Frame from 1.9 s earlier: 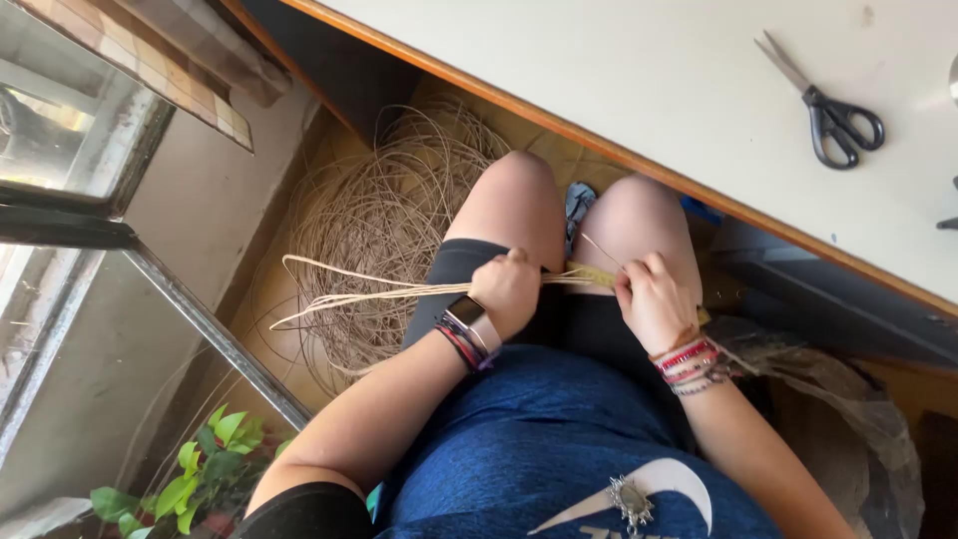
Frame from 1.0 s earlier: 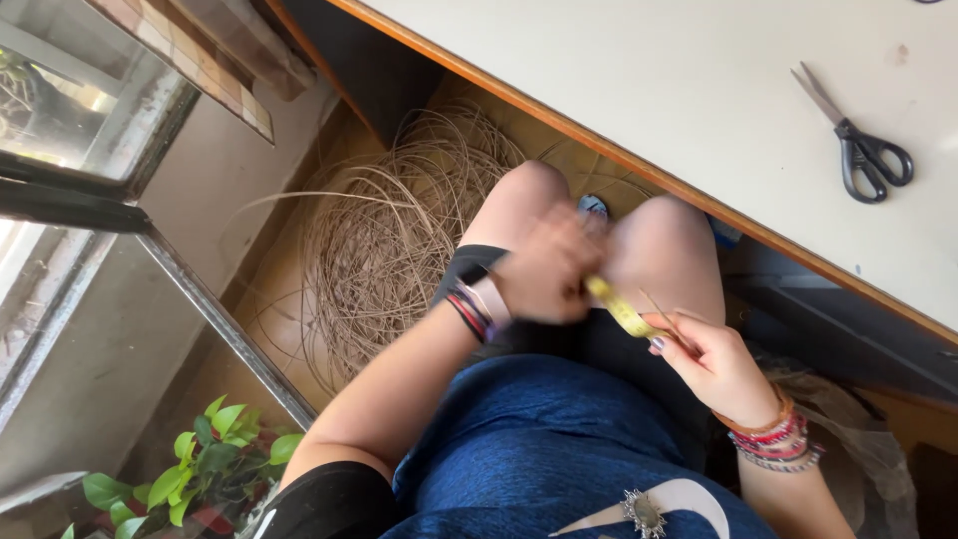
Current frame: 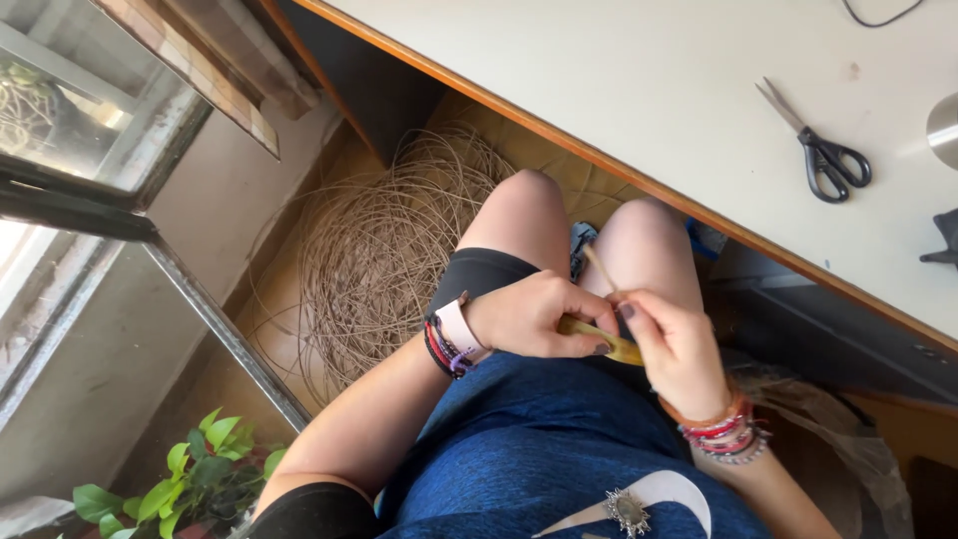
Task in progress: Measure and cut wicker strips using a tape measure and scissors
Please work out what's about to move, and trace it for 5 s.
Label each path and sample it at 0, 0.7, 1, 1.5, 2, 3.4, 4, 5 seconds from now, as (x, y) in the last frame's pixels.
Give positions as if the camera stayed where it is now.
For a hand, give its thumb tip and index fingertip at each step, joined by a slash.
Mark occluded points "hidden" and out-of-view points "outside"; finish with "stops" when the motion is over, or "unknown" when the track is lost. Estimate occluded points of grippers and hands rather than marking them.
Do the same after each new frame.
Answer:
yellow tape measure: (611, 346) (569, 278) (568, 280) (591, 287) (588, 315) (627, 342) (635, 356) (682, 359)
long wicker strip: (605, 277) (598, 287) (565, 272) (585, 287) (571, 327) (608, 341) (622, 363) (670, 367)
left hand: (603, 345)/(616, 343) (567, 281)/(574, 263) (576, 285)/(579, 266) (498, 226)/(509, 223) (548, 257)/(530, 192) (586, 334)/(580, 335) (617, 344)/(623, 331) (592, 334)/(591, 345)
right hand: (621, 303)/(604, 311) (602, 300)/(605, 306) (598, 302)/(601, 302) (673, 348)/(657, 345) (651, 356)/(637, 356) (702, 375)/(687, 370) (693, 393)/(684, 388) (756, 408)/(749, 400)

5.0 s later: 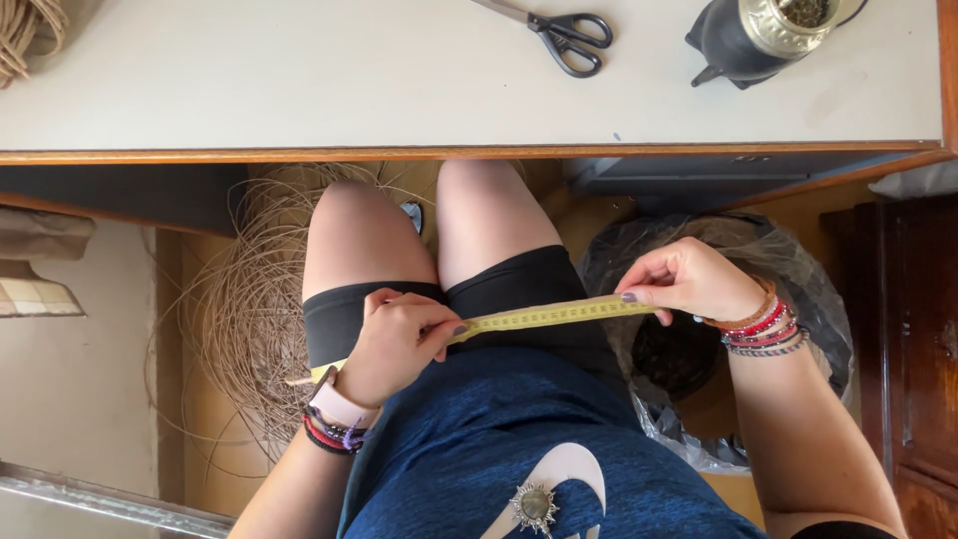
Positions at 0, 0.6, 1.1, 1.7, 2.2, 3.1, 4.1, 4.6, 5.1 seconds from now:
yellow tape measure: (516, 319) (515, 329) outside stops
long wicker strip: (539, 308) (578, 310) (528, 294) (391, 275) (440, 261) (488, 299) (455, 271) (465, 241) (409, 220)
left hand: (454, 321)/(460, 331) (468, 330)/(469, 335) (526, 300)/(519, 297) (300, 251)/(313, 271) (308, 278)/(250, 227) (456, 309)/(455, 323) (375, 290)/(376, 296) (444, 262)/(455, 263) (387, 219)/(424, 258)
right hand: (629, 300)/(621, 296) (630, 302)/(624, 295) (544, 293)/(536, 295) (445, 291)/(427, 298) (555, 272)/(543, 282) (500, 297)/(491, 303) (555, 263)/(542, 274) (517, 238)/(510, 235) (440, 265)/(425, 224)

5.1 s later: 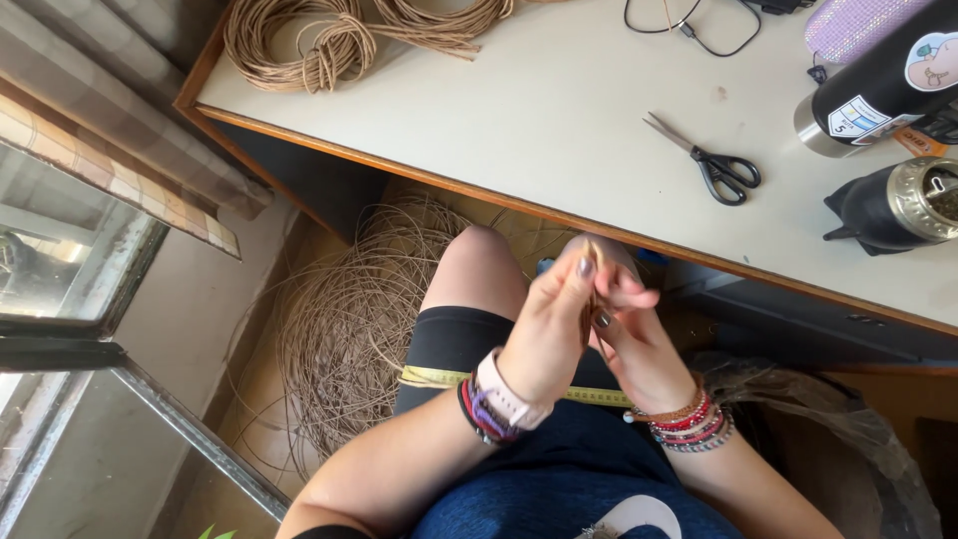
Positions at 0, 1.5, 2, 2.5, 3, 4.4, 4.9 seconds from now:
yellow tape measure: (569, 394) (569, 394) (569, 394) (569, 394) (569, 394) (566, 368) (611, 376)
long wicker strip: (590, 262) (607, 333) (565, 301) (603, 326) (525, 289) stops
left hand: (588, 253)/(607, 290) (609, 382)/(608, 315) (451, 289)/(432, 290) (558, 316)/(559, 326) (488, 299)/(501, 245) (595, 368)/(604, 372) (606, 372)/(616, 363)
right hand: (591, 307)/(586, 272) (629, 345)/(643, 349) (717, 343)/(730, 363) (662, 333)/(642, 334) (573, 299)/(569, 290) (629, 348)/(635, 353) (632, 345)/(629, 347)

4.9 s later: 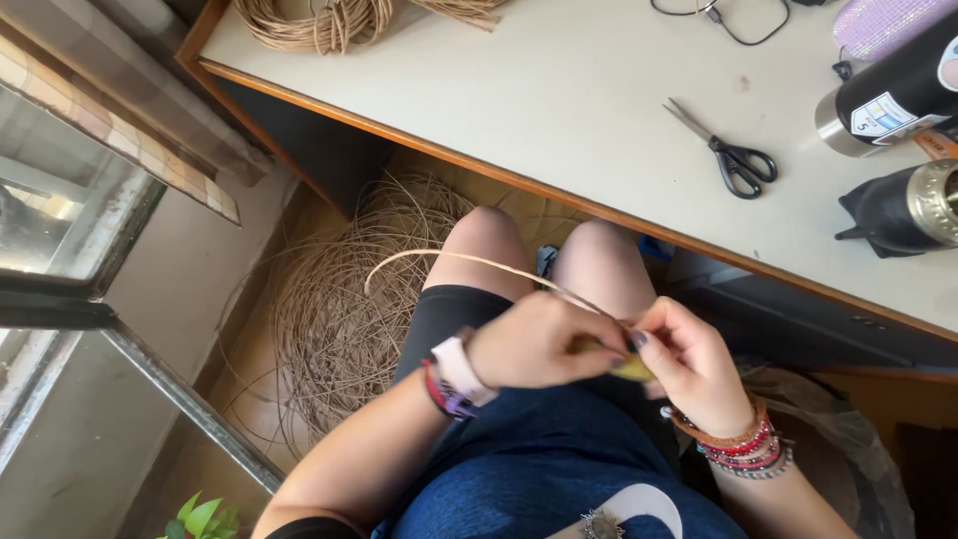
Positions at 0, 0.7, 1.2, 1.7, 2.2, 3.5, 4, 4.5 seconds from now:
yellow tape measure: (626, 367) (594, 317) (624, 328) (540, 296) (550, 344) (570, 348) (574, 354) (566, 361)
long wicker strip: (539, 280) (504, 268) (503, 271) (377, 223) (393, 342) (393, 329) (355, 335) (354, 338)
left hand: (614, 364)/(624, 355) (586, 327)/(580, 311) (588, 296)/(589, 316) (401, 226)/(414, 229) (590, 353)/(583, 325) (536, 334)/(527, 340) (492, 329)/(487, 343) (488, 340)/(478, 350)
right hand: (638, 339)/(635, 341) (588, 312)/(587, 310) (573, 299)/(574, 289) (682, 356)/(664, 351) (609, 357)/(600, 365) (657, 355)/(641, 351) (675, 368)/(665, 368) (658, 375)/(650, 370)

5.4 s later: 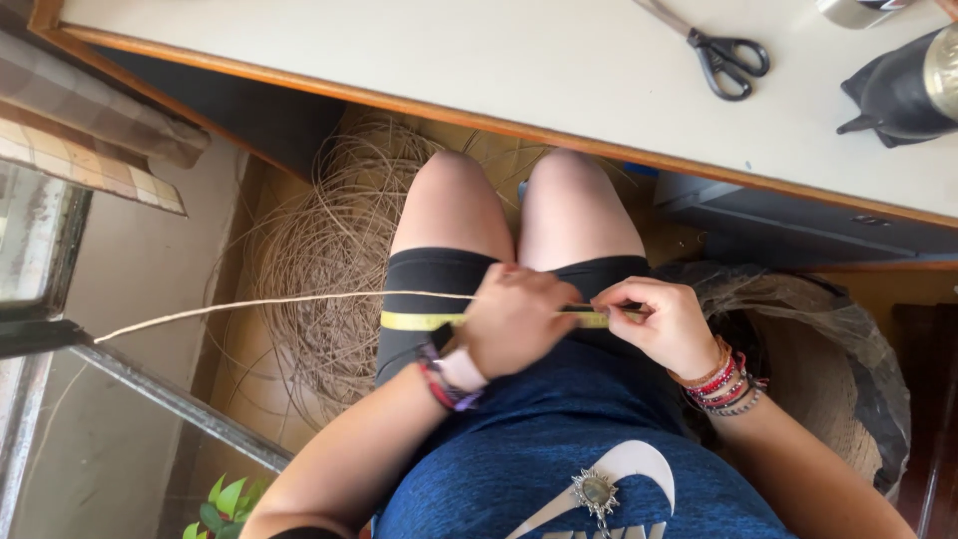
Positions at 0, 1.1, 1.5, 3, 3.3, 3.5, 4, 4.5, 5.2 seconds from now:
black-handled scissors: (704, 43) (697, 72) (589, 263) (637, 90) stops
long wicker strip: (434, 295) (629, 170) (558, 183) (551, 210) (580, 208) (564, 241) (533, 220) (449, 288) (438, 319)
left hand: (576, 318)/(572, 304) (568, 186)/(574, 188) (511, 205)/(518, 208) (546, 219)/(551, 229) (572, 222)/(573, 233) (560, 217)/(560, 221) (444, 164)/(464, 170) (601, 313)/(582, 242) (600, 325)/(590, 287)
right hand: (605, 313)/(596, 309) (696, 133)/(702, 95) (594, 327)/(576, 285) (590, 214)/(572, 240) (599, 226)/(570, 229) (580, 242)/(556, 260) (608, 262)/(596, 267) (603, 285)/(598, 289) (604, 297)/(597, 303)

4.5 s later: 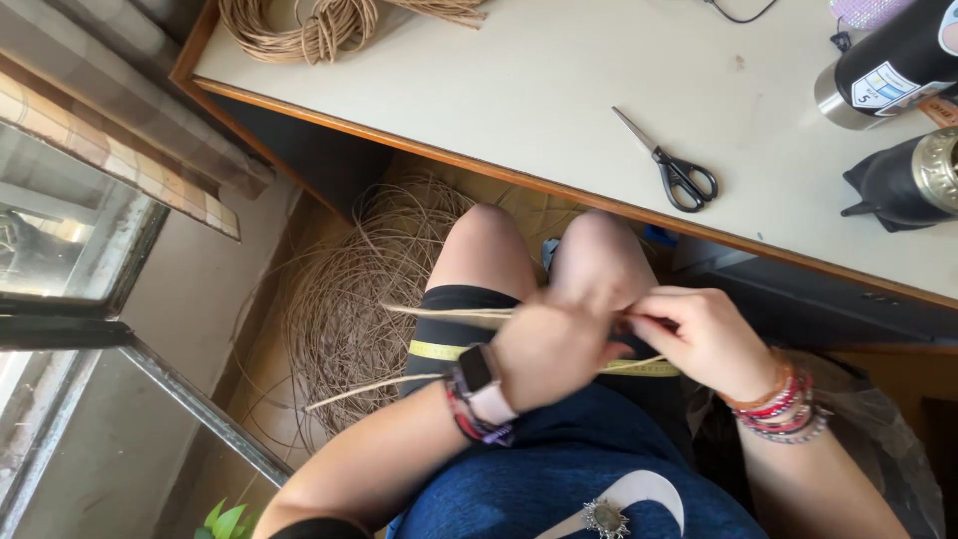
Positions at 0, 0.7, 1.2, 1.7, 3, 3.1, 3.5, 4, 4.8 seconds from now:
long wicker strip: (486, 314) (473, 343) (590, 290) (603, 282) (527, 253) (530, 243) (590, 269) (464, 330) (619, 309)
left hand: (625, 349)/(611, 283) (623, 364)/(615, 326) (490, 294)/(487, 250) (423, 287)/(449, 274) (498, 265)/(496, 259) (508, 249)/(504, 245) (506, 257)/(502, 274) (622, 361)/(614, 317) (519, 305)/(512, 342)
right hand: (628, 324)/(623, 328) (628, 336)/(621, 341) (738, 312)/(719, 320) (791, 328)/(766, 339) (556, 252)/(557, 247) (560, 247)/(561, 242) (677, 289)/(674, 281) (625, 332)/(635, 337) (702, 328)/(692, 326)

